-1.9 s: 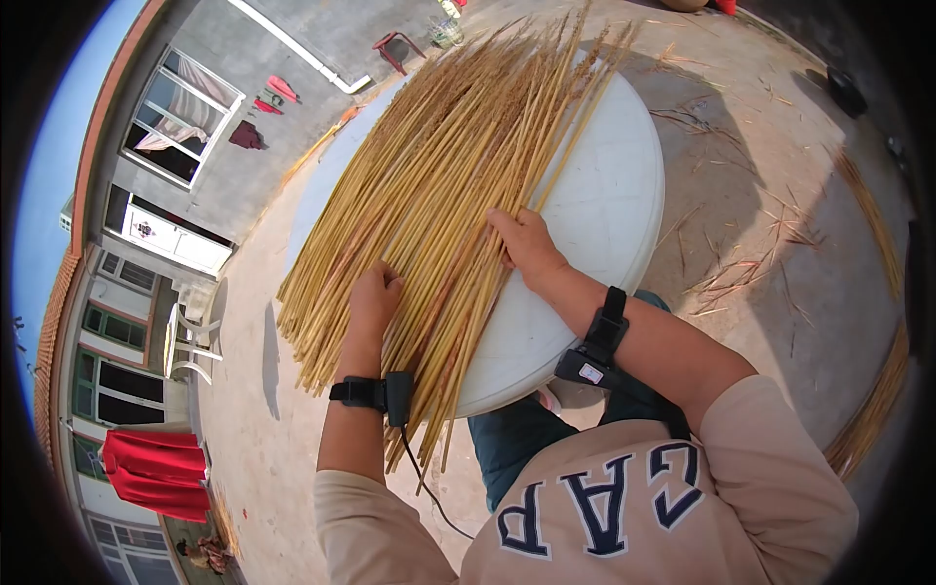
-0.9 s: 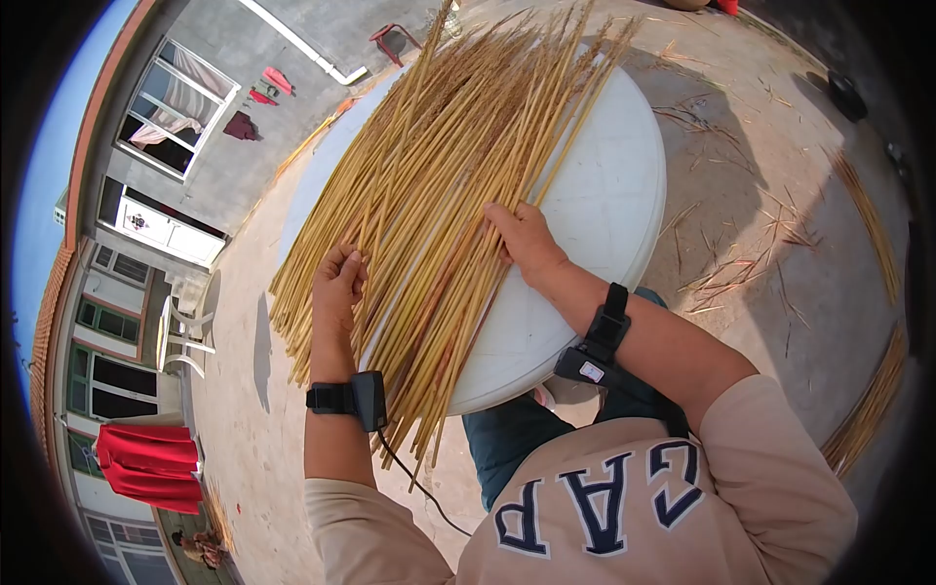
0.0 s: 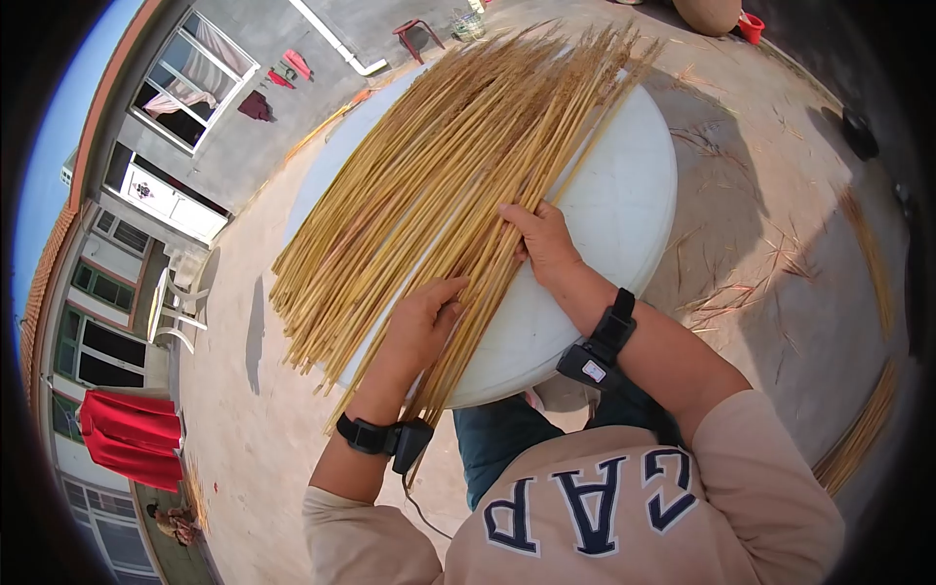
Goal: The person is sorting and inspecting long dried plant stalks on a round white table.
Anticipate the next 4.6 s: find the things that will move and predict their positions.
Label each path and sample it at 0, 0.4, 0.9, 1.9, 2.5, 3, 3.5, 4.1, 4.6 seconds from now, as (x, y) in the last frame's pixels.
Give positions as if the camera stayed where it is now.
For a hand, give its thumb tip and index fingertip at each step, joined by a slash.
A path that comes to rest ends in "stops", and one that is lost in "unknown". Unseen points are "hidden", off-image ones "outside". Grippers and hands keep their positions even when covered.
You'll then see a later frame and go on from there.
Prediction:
small bunch of dried stalks: (518, 222) (510, 242) (494, 266) (538, 228) (638, 90) (510, 129) (484, 162) (497, 185) (470, 236)
left hand: (453, 306)/(462, 278) (407, 366)/(402, 323) (307, 489)/(285, 470) (479, 352)/(443, 309) (478, 350)/(442, 310) (478, 351)/(444, 311) (473, 348)/(440, 308) (462, 352)/(434, 314) (506, 372)/(515, 347)
right hand: (504, 203)/(506, 215) (507, 204)/(510, 214) (515, 194)/(515, 200) (578, 136)/(569, 144) outside outside (396, 57)/(404, 44) (467, 125)/(473, 135) (451, 228)/(451, 234)

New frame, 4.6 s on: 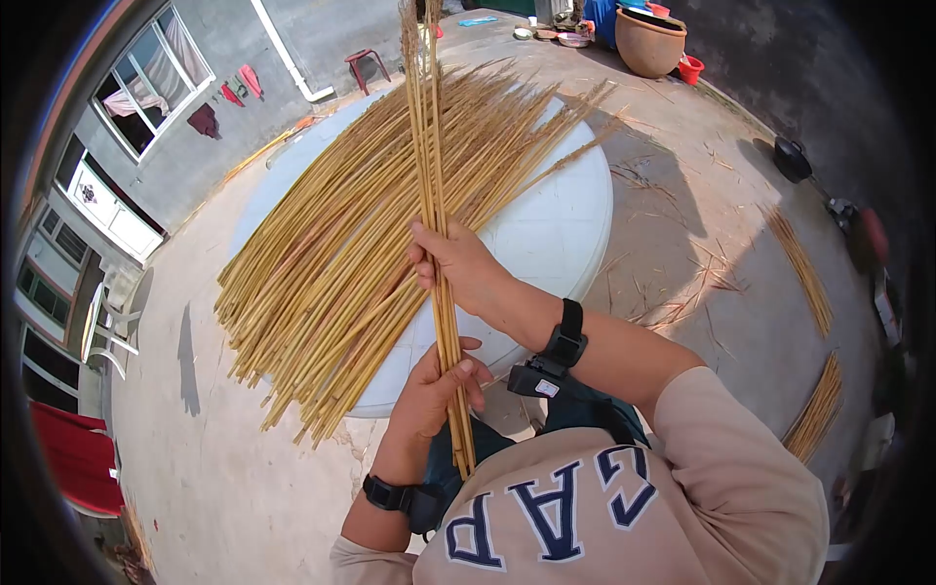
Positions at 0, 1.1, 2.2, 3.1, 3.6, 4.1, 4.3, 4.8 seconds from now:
small bunch of dried stalks: (434, 234) (358, 243) hidden hidden hidden hidden hidden hidden
long dried stalk with loose sheath: hidden hidden hidden hidden hidden (340, 215) (504, 229) (459, 187)
left hand: (469, 361)/(473, 341) (379, 337)/(388, 327) (289, 277)/(281, 266) (301, 283)/(298, 277) (271, 261)/(269, 253) (274, 285)/(269, 282) (380, 344)/(376, 334) (451, 341)/(453, 339)
right hand: (417, 226)/(415, 234) (440, 284)/(429, 294) (433, 311)/(428, 313) (432, 314)/(427, 315) (433, 313)/(427, 314) (433, 311)/(427, 310) (444, 293)/(434, 288) (447, 279)/(442, 276)

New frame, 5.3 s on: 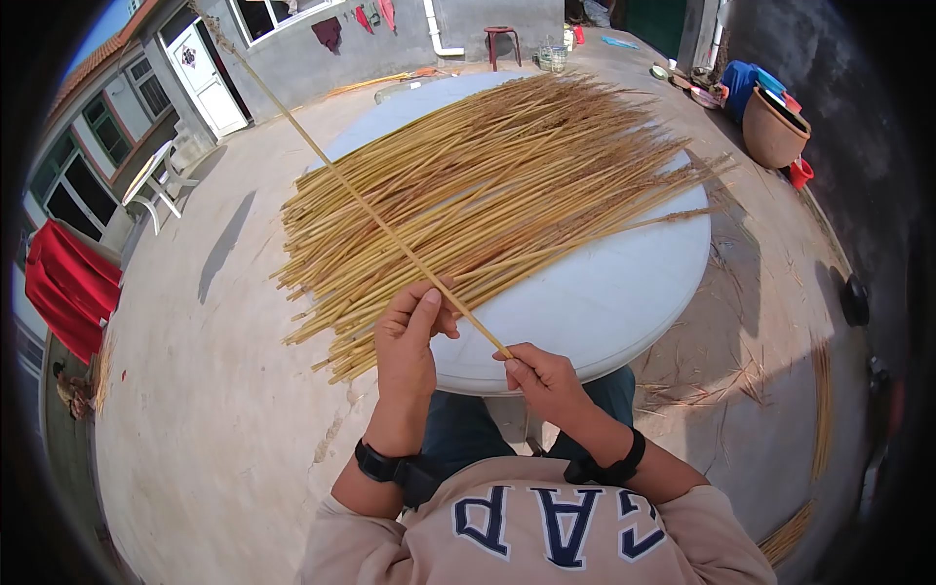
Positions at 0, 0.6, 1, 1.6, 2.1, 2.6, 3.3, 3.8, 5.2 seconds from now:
long dried stalk with loose sheath: (373, 216) (325, 253) (338, 257) (339, 270) (403, 207) (551, 164) (470, 199) (610, 230) (590, 219)
thin strip of stalk sheath: hidden hidden hidden hidden (463, 312) (520, 310) (484, 324) (533, 356) hidden
left hand: (441, 294)/(452, 287) (380, 305)/(387, 297) (391, 305)/(399, 304) (396, 312)/(404, 305) (410, 308)/(413, 305) (460, 328)/(465, 326) (413, 310)/(420, 307) (452, 327)/(459, 330) (545, 367)/(543, 355)
right hand: (507, 366)/(498, 359) (523, 387)/(512, 390) (533, 386)/(525, 393) (543, 383)/(542, 382) (546, 369)/(542, 381) (605, 317)/(586, 327) (569, 336)/(551, 344) (595, 314)/(573, 321) (565, 299)/(541, 304)

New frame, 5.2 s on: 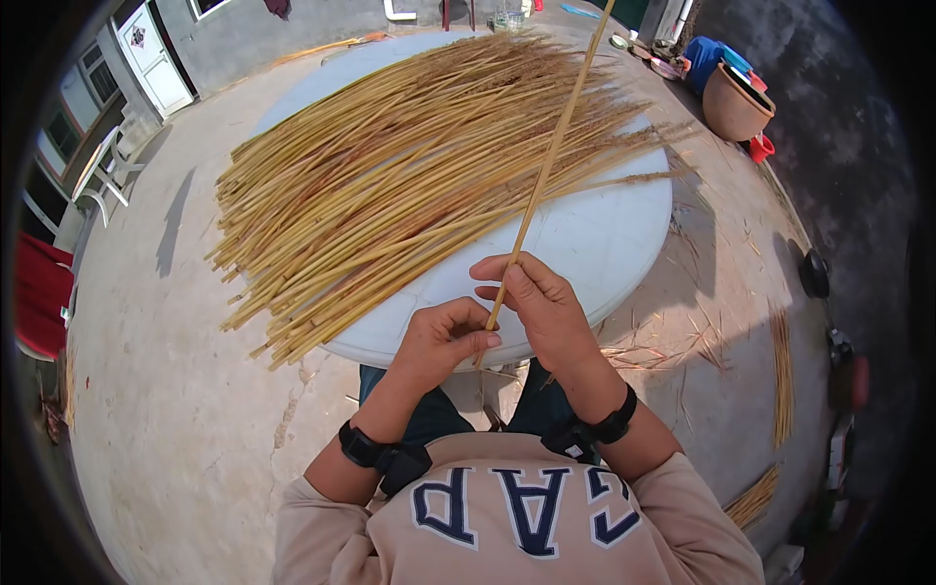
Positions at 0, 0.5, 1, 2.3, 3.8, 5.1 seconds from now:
long dried stalk with loose sheath: (544, 175) (508, 162) (501, 157) (553, 171) (405, 195) (417, 194)
left hand: (497, 341)/(494, 327) (479, 319)/(467, 316) (472, 317)/(466, 315) (473, 308)/(470, 277) (459, 301)/(445, 255) (464, 309)/(451, 261)
right hand: (516, 265)/(489, 271) (473, 289)/(472, 287) (470, 285)/(470, 290) (514, 268)/(511, 272) (468, 316)/(470, 323) (694, 228)/(665, 221)

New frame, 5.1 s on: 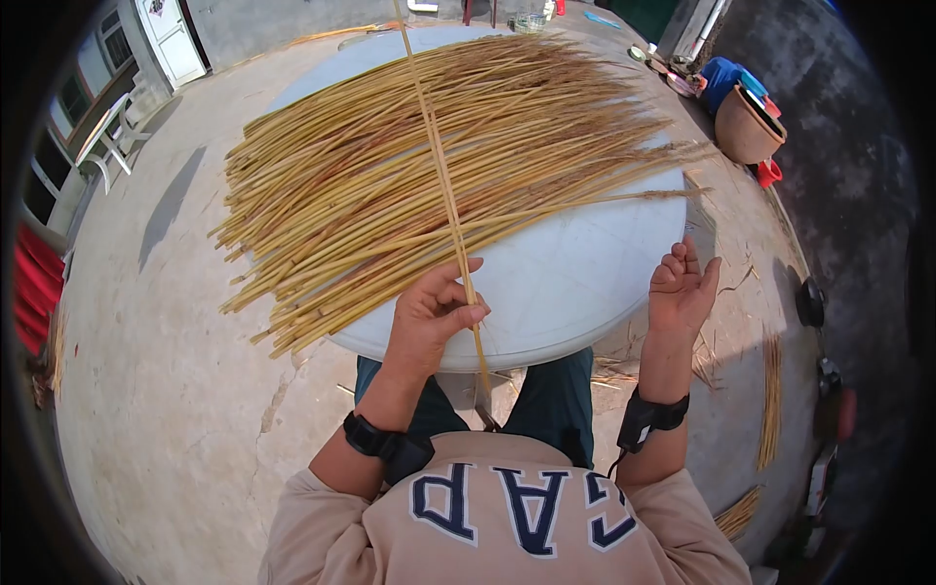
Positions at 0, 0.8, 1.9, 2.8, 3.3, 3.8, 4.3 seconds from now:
long dried stalk with loose sheath: (446, 190) (458, 186) (445, 208) (583, 248) (577, 250) (566, 247) (573, 255)
long yellow dried stalk: hidden hidden hidden hidden hidden (551, 227) (573, 252)
left hand: (484, 313)/(474, 262) (480, 296)/(486, 270) (468, 287)/(477, 298) (399, 268)/(408, 241) (378, 246)/(383, 240) (388, 316)/(384, 304) (405, 322)/(402, 314)
right hand: (711, 252)/(684, 242) (481, 300)/(482, 295) (551, 279)/(534, 276) (551, 259)/(539, 256) (540, 262)/(542, 251) (536, 260)/(535, 252) (545, 265)/(545, 256)

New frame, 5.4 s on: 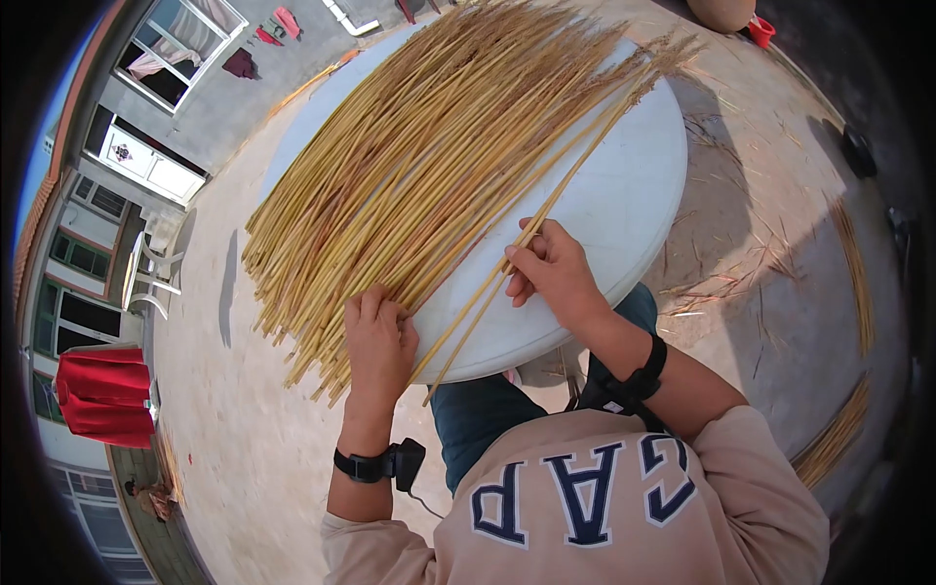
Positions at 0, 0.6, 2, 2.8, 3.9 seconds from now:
long dried stalk with loose sheath: (537, 222) (536, 215) (534, 223) (533, 198) (538, 211)
long yellow dried stalk: (535, 218) (542, 207) (516, 204) (536, 213) (536, 213)
dried stalk with reddish base: (490, 197) (532, 200) (540, 212) (544, 200) (557, 214)
left hand: (403, 322)/(400, 313) (410, 328)/(411, 321) (462, 318)/(461, 312) (501, 324)/(503, 327) (406, 410)/(412, 404)
right hand: (513, 249)/(517, 238) (511, 244)/(514, 246) (515, 247)/(505, 239) (524, 250)/(513, 262) (528, 245)/(519, 262)

